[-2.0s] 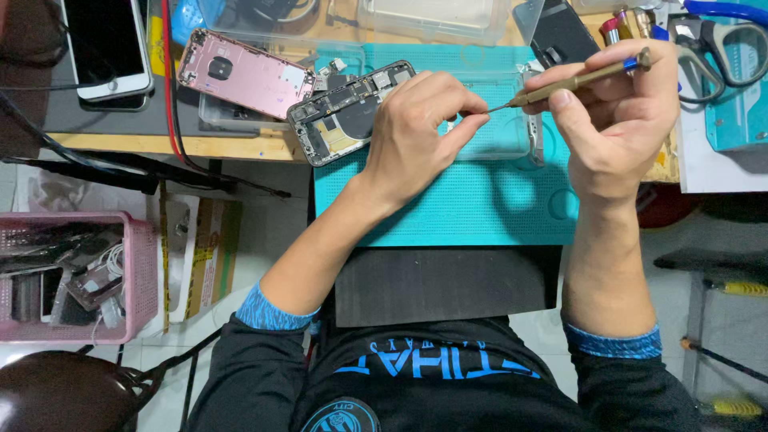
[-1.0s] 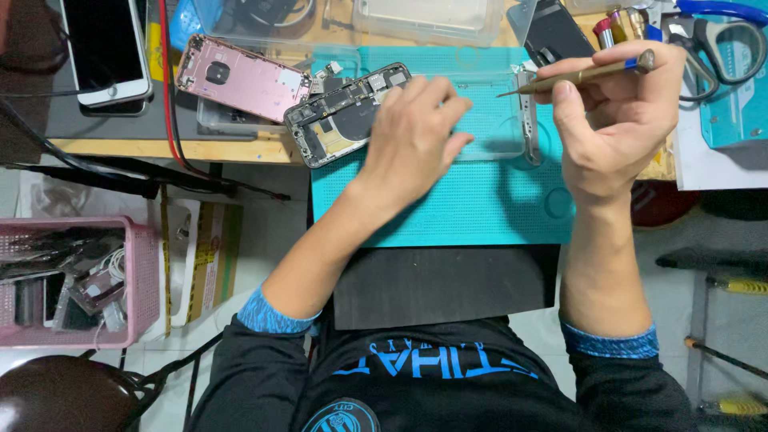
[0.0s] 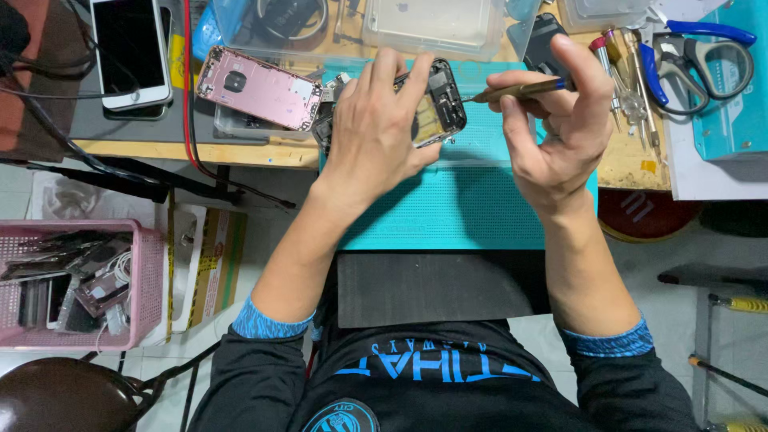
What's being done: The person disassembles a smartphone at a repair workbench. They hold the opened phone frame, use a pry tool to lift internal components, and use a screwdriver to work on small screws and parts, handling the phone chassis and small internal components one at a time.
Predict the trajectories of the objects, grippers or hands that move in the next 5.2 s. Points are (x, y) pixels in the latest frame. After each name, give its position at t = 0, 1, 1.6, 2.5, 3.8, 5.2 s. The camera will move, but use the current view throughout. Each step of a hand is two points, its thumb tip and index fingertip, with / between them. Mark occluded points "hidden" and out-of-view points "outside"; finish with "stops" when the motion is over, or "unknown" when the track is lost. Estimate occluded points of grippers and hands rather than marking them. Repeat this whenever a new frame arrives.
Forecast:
opened black smartphone chassis: (394, 110) (396, 119) (400, 123) (404, 124) (368, 108) (365, 125)
brass precision screwdriver: (518, 91) (501, 101) (487, 92) (488, 80) (495, 69) (545, 64)
left hand: (439, 147)/(429, 53) (442, 154)/(433, 65) (434, 156)/(427, 75) (443, 151)/(425, 70) (408, 132)/(378, 55) (462, 124)/(455, 94)
right hand: (507, 96)/(562, 46) (487, 104)/(510, 60) (480, 101)/(494, 48) (469, 83)/(478, 31) (490, 82)/(506, 33) (539, 75)/(598, 17)

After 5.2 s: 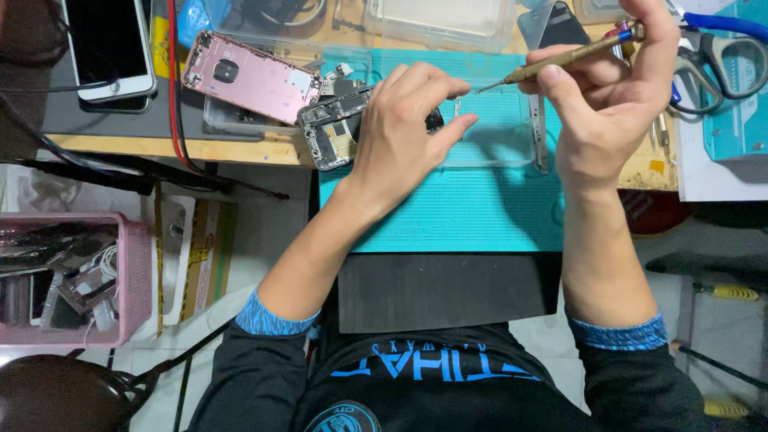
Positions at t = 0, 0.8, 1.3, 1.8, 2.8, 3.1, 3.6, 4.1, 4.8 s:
opened black smartphone chassis: (366, 121) (366, 121) (366, 121) (366, 121) (384, 106) (403, 108) (405, 112) (406, 116) (408, 124)
brass precision screwdriver: (558, 59) (572, 71) (567, 85) (570, 84) (528, 87) (533, 91) (531, 95) (526, 96) (515, 85)
left hand: (469, 121)/(462, 90) (482, 107)/(477, 103) (481, 108)/(477, 102) (477, 106)/(478, 95) (421, 143)/(411, 56) (445, 150)/(447, 52) (447, 152)/(451, 54) (448, 153)/(452, 57) (443, 161)/(448, 77)
right hand: (551, 69)/(618, 9) (558, 82)/(636, 16) (548, 90)/(630, 39) (554, 90)/(637, 37) (512, 92)/(583, 37) (516, 88)/(584, 44) (514, 92)/(574, 51) (508, 88)/(564, 47) (488, 86)/(520, 41)

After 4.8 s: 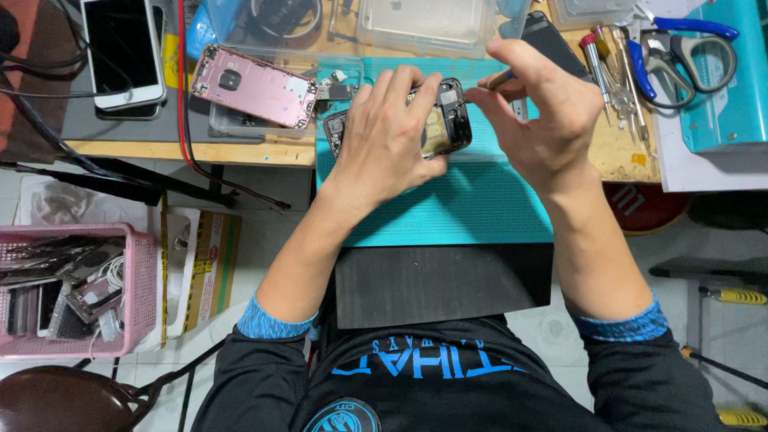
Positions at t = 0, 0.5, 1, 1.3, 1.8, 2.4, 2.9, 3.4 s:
opened black smartphone chassis: (398, 122) (399, 121) (403, 121) (403, 121) (406, 122) (383, 112) (365, 118) (365, 121)
brass precision screwdriver: (494, 82) (492, 74) (495, 74) (491, 77) (492, 75) (498, 79) (569, 63) (534, 69)
left hand: (434, 160)/(435, 79) (437, 153)/(433, 75) (441, 146)/(432, 70) (443, 145)/(432, 69) (446, 157)/(435, 73) (426, 143)/(408, 67) (399, 147)/(386, 77) (399, 156)/(391, 80)
right hand: (471, 85)/(495, 40) (476, 81)/(494, 33) (483, 88)/(499, 39) (474, 92)/(493, 38) (486, 86)/(485, 40) (485, 82)/(522, 32) (550, 66)/(564, 52) (518, 71)/(528, 63)

